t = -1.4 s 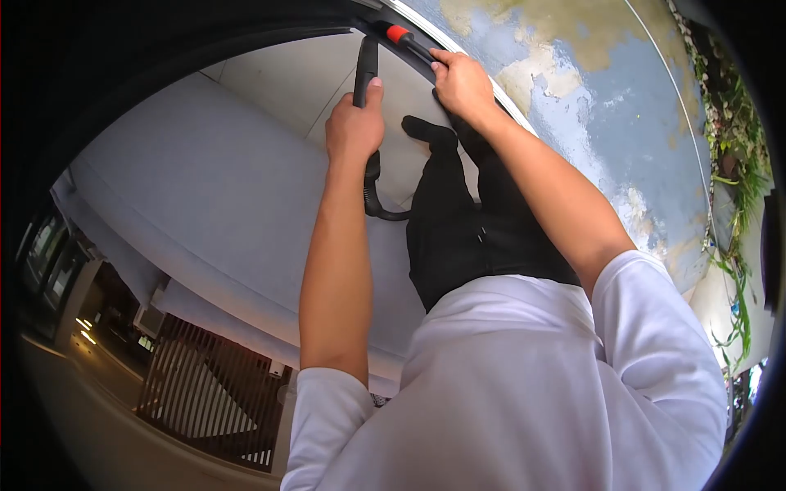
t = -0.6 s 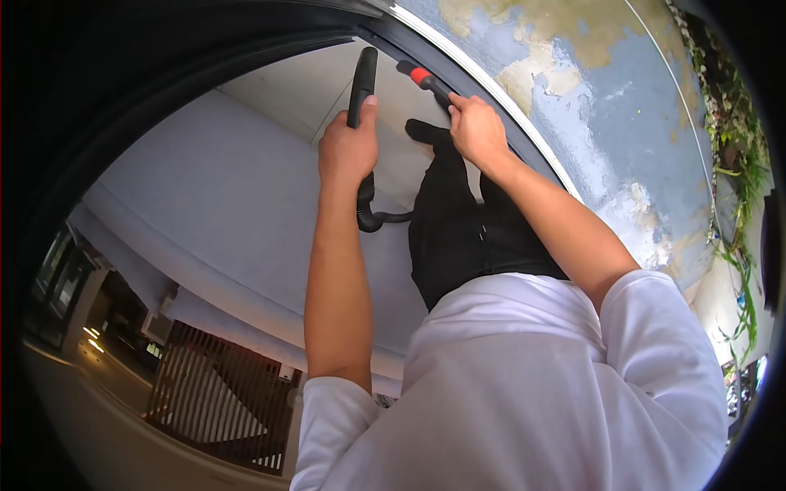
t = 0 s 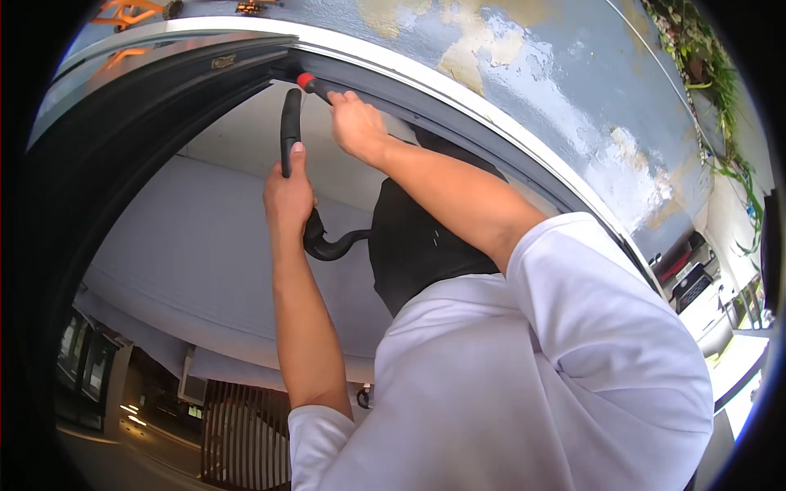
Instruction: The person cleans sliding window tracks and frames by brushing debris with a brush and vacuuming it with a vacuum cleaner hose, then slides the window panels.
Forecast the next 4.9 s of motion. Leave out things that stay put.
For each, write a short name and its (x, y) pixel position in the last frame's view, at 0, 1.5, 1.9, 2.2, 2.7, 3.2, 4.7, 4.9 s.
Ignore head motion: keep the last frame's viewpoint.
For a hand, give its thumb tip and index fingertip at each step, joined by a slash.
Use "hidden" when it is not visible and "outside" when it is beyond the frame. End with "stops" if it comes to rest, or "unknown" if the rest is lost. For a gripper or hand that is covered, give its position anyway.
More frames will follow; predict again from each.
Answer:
black vacuum hose with nozzle: (290, 129) (315, 164) (283, 130) (269, 144) (270, 105) (268, 97) (273, 126) (271, 133)
black brush with red collar: (313, 86) (403, 127) (313, 81) (317, 78) (344, 90) (347, 88) (300, 81) (296, 78)
left hand: (301, 144)/(307, 175) (321, 180)/(319, 208) (289, 145)/(296, 176) (281, 157)/(289, 186) (281, 114)/(287, 142) (281, 103)/(284, 133) (283, 137)/(291, 167) (283, 146)/(292, 173)
right hand: (344, 115)/(342, 103) (428, 146)/(420, 134) (337, 102)/(332, 88) (352, 96)/(345, 83) (388, 112)/(378, 94) (390, 108)/(384, 96) (325, 99)/(328, 93) (320, 95)/(325, 91)

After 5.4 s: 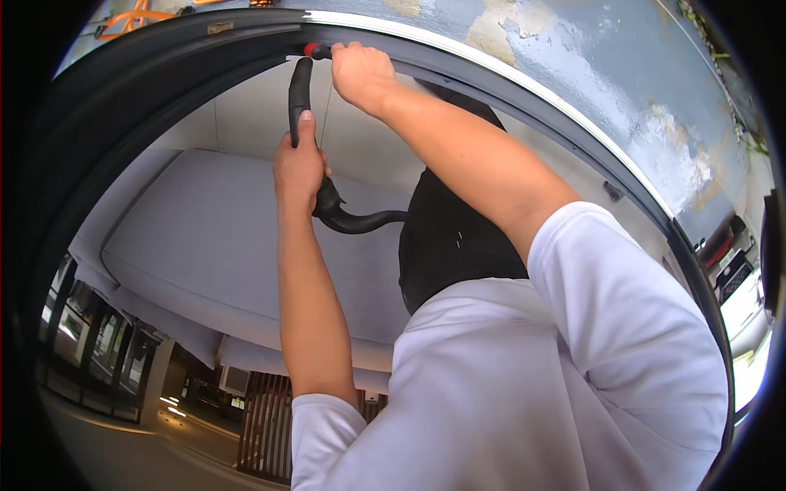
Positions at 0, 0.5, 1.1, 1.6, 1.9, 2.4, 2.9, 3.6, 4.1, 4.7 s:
black vacuum hose with nozzle: (298, 101) (491, 134) (593, 181) (603, 188) (619, 198) (639, 211) (665, 240) (674, 246) (677, 243) (676, 238)
black brush with red collar: (318, 52) (539, 132) (619, 190) (619, 188) (633, 202) (652, 221) (673, 250) (680, 248) stops
left hand: (310, 110)/(322, 142) (496, 154)/(462, 160) (596, 198)/(565, 190) (606, 203)/(576, 201) (622, 213)/(597, 199) (641, 224)/(621, 207) (666, 250)/(654, 235) (676, 256)/(667, 237) (679, 252)/(667, 237) (678, 249)/(667, 235)
right hand: (351, 64)/(352, 58) (555, 160)/(553, 151) (623, 213)/(623, 205) (624, 208)/(622, 201) (638, 219)/(635, 213) (653, 236)/(650, 231) (672, 262)/(671, 258) (678, 259)/(677, 255) stops

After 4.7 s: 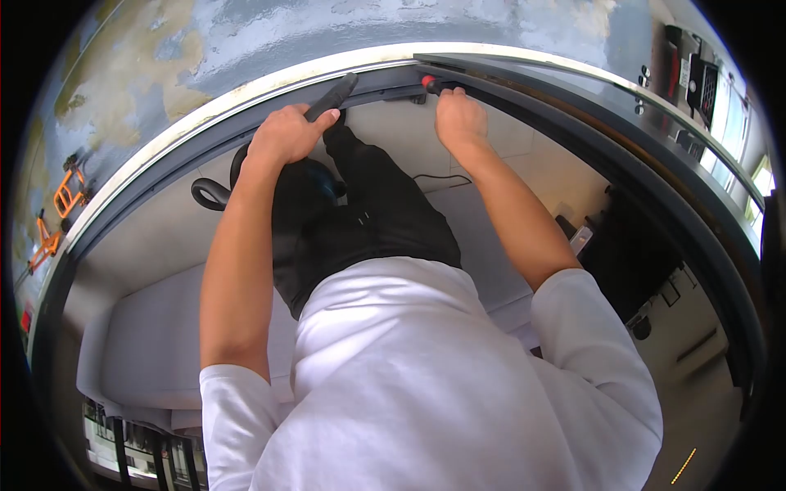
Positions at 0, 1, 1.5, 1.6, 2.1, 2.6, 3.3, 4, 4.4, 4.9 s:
black vacuum hose with nozzle: (329, 99) (311, 146) (184, 207) (177, 209) (107, 270) (92, 286) (84, 306) (88, 320) (84, 328) (74, 368)
black brush with red collar: (431, 85) (426, 93) (274, 118) (267, 127) (105, 237) (91, 253) (73, 282) (79, 272) (86, 280) (57, 325)
left hand: (338, 112)/(311, 117) (320, 155)/(292, 157) (189, 217)/(193, 224) (179, 221)/(186, 226) (108, 275)/(123, 276) (90, 288)/(102, 285) (83, 309)/(93, 303) (85, 323)/(97, 319) (87, 334)/(97, 330) (78, 373)/(88, 367)
right hand: (438, 106)/(441, 100) (429, 115)/(430, 104) (289, 128)/(295, 116) (282, 131)/(288, 119) (110, 236)/(111, 225) (92, 252)/(91, 243) (72, 280)/(71, 274) (77, 269)/(77, 262) (88, 279)/(88, 272) (64, 325)/(62, 314)

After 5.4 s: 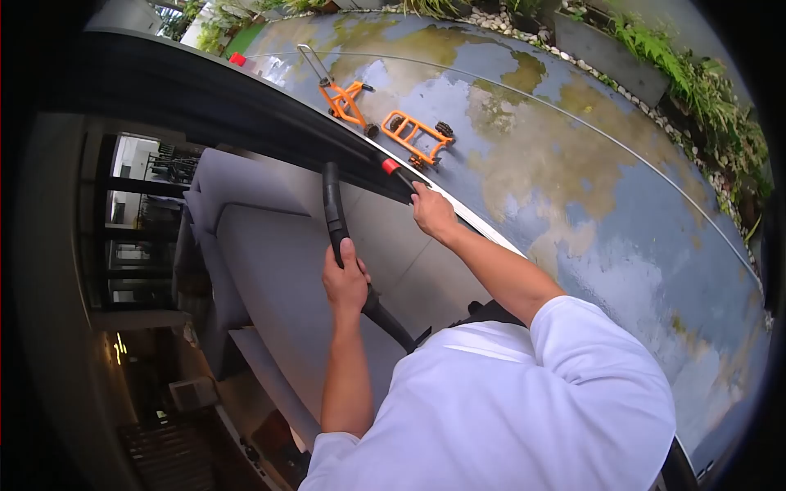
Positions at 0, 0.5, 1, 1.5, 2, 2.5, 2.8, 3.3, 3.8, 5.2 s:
black vacuum hose with nozzle: (335, 223) (266, 169) (83, 104) hidden (123, 79) (399, 185) (419, 188) (432, 189) (419, 210) (369, 276)
black brush with red collar: (397, 172) (357, 148) (285, 120) (305, 119) (326, 121) (417, 189) (451, 201) (491, 223) (474, 225) (377, 283)
black-framed sliding glass panel: (233, 86) (233, 86) (233, 86) (233, 86) (233, 86) (233, 86) (233, 86) (233, 86) (233, 86) (280, 134)
left hand: (346, 236)/(356, 250) (280, 180)/(281, 189) (90, 113)/(108, 131) unknown
right hand: (406, 191)/(408, 178) (389, 175)/(384, 157) (323, 148)/(317, 127) (345, 146)/(337, 124) (361, 149)/(356, 133) (432, 207)/(432, 199) (465, 217)/(464, 212) (506, 235)/(507, 231) (480, 240)/(481, 247) (291, 70)/(289, 78)

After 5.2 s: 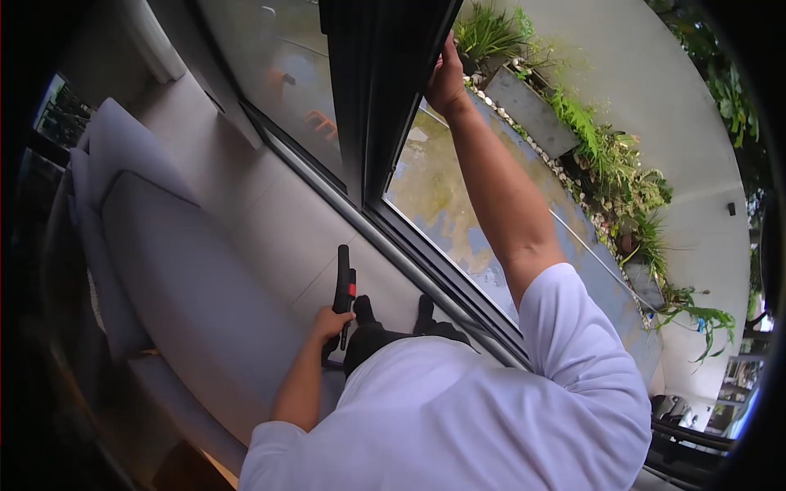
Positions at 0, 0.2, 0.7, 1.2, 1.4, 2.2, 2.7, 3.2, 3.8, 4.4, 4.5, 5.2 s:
black vacuum hose with nozzle: (341, 285) (338, 289) (355, 302) (357, 297) (369, 296) (384, 294) (385, 292) (382, 294) (457, 303) (502, 334) (504, 333) (495, 328)
black brush with red collar: (352, 292) (349, 296) (365, 308) (366, 303) (376, 306) (391, 306) (392, 305) (388, 309) (457, 320) (501, 362) (505, 365) (508, 322)
black-framed sliding glass panel: (350, 80) (343, 94) (371, 126) (486, 173) (488, 177) (544, 235) (543, 232) (543, 233) (507, 217) stops
left hand: (354, 315)/(347, 321) (351, 317)/(345, 323) (368, 331)/(362, 335) (369, 325)/(362, 330) (377, 326)/(369, 330) (388, 325)/(378, 326) (389, 324)/(380, 325) (387, 327)/(373, 332) (446, 335)/(434, 333) (505, 345)/(480, 350) (506, 343)/(482, 349) (498, 335)/(473, 346)
right hand: (447, 31)/(408, 29) (439, 34)/(411, 33) (449, 35)/(414, 36) (617, 222)/(603, 200) (658, 289)/(655, 268) (680, 368)/(678, 335) (670, 368)/(676, 342) (677, 375)/(676, 352) (599, 361)/(591, 356) (507, 350)/(499, 354) (511, 354)/(504, 358) (510, 316)/(503, 324)

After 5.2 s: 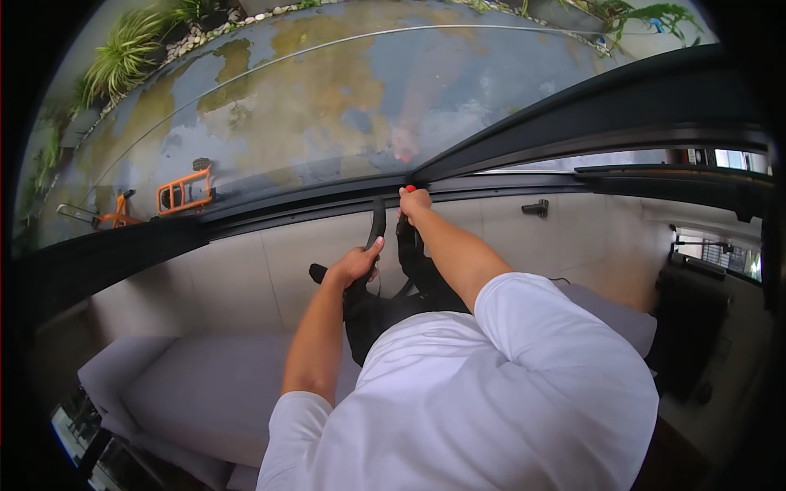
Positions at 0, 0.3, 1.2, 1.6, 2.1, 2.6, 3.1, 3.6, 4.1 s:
black vacuum hose with nozzle: (377, 227) (377, 224) (382, 209) (230, 240) (188, 248) (369, 241) (512, 230) (518, 239) (493, 229)
black brush with red collar: (408, 190) (405, 198) (442, 239) (384, 249) (332, 249) (424, 235) (502, 231) (529, 252) (500, 246)
black-framed sliding glass panel: (675, 176) (675, 176) (675, 176) (675, 176) (675, 176) (675, 176) (675, 176) (707, 183) (747, 190)
left hand: (383, 236)/(377, 264) (381, 232)/(377, 260) (385, 214)/(383, 239) (229, 247)/(245, 265) (190, 252)/(209, 264) (367, 287)/(349, 276) (499, 270)/(486, 265) (503, 273)/(487, 262) (474, 263)/(465, 255)
right hand: (402, 183)/(405, 197) (398, 190)/(405, 200) (432, 245)/(445, 237) (377, 256)/(387, 244) (328, 258)/(332, 237) (411, 238)/(414, 232) (506, 220)/(504, 226) unknown

